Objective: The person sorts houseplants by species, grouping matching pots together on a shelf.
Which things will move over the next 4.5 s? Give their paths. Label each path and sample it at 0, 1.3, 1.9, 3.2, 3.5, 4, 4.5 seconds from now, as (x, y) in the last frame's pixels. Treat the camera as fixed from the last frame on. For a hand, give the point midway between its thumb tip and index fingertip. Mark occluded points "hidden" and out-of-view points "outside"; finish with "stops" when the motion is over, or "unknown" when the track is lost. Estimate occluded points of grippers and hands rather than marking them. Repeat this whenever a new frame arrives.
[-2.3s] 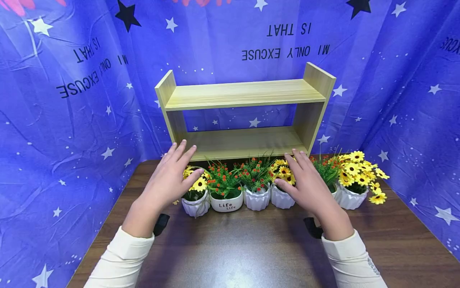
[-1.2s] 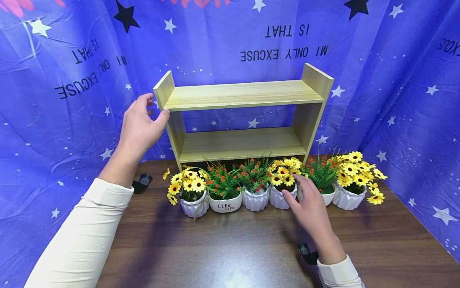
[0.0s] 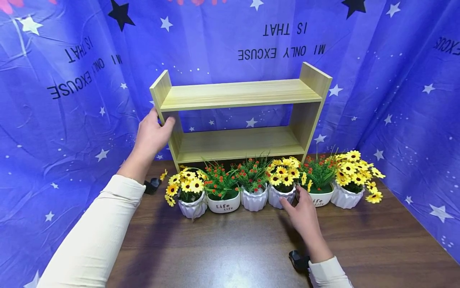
yellow daisies in white ribbed pot: (282, 184) (282, 182) (282, 181) (284, 181) (286, 179) (290, 175) (293, 166)
right hand: (291, 193) (288, 190) (285, 189) (289, 188) (292, 186) (296, 181) (301, 172)

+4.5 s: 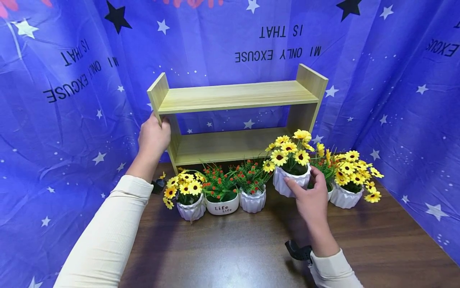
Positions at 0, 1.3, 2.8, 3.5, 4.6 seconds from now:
yellow daisies in white ribbed pot: (291, 166) (318, 99) (294, 68) (285, 63) (283, 62)
right hand: (299, 173) (323, 105) (299, 73) (290, 70) (299, 74)

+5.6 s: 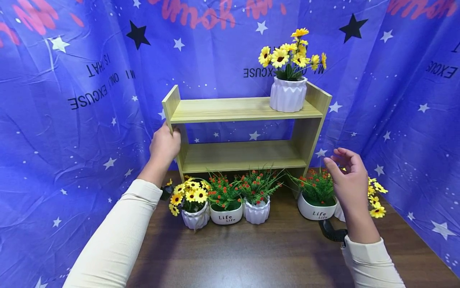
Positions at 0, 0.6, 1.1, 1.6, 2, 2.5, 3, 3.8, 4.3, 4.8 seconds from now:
yellow daisies in white ribbed pot: (374, 195) (374, 195) (374, 195) (374, 195) (374, 195) (374, 195) (374, 195) (355, 194) (355, 191) (355, 190)
right hand: (332, 153) (343, 175) (353, 179) (359, 186) (362, 196) (361, 207) (365, 209) (361, 205) (359, 200) (356, 198)

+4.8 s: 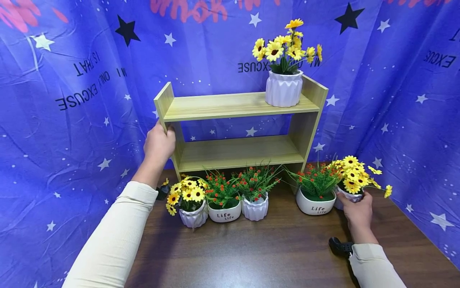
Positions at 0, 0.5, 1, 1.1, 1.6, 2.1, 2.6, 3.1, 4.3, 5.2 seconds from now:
yellow daisies in white ribbed pot: (352, 186) (351, 186) (354, 185) (355, 184) (358, 182) (364, 173) (364, 158) (344, 139) (282, 91) (251, 83)
right hand: (354, 192) (354, 192) (356, 191) (357, 191) (361, 188) (366, 179) (365, 164) (347, 143) (284, 100) (255, 92)

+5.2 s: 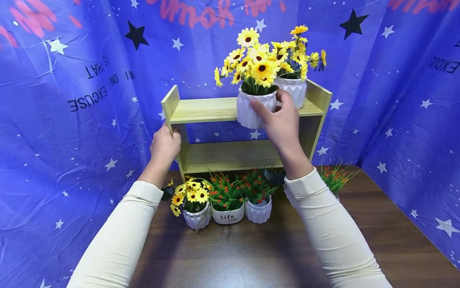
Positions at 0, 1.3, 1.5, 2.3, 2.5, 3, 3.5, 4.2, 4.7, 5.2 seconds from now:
yellow daisies in white ribbed pot: (257, 86) (246, 77) stops
right hand: (260, 95) (250, 85) (250, 84) (249, 102) (246, 120) (231, 167) (219, 199) (204, 230) (204, 219) (203, 213)

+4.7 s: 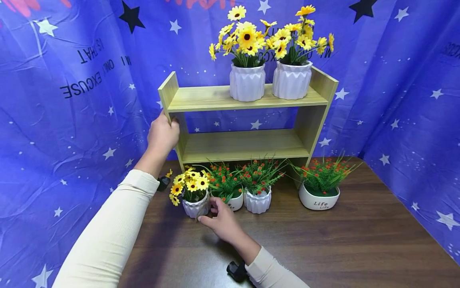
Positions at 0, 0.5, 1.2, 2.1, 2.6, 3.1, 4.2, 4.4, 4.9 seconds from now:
yellow daisies in white ribbed pot: (194, 194) (194, 194) (194, 194) (195, 198) (199, 194) (210, 165) (220, 96) (219, 89) (205, 76)
right hand: (203, 210) (202, 204) (198, 199) (198, 203) (204, 197) (214, 169) (226, 105) (225, 98) (212, 83)

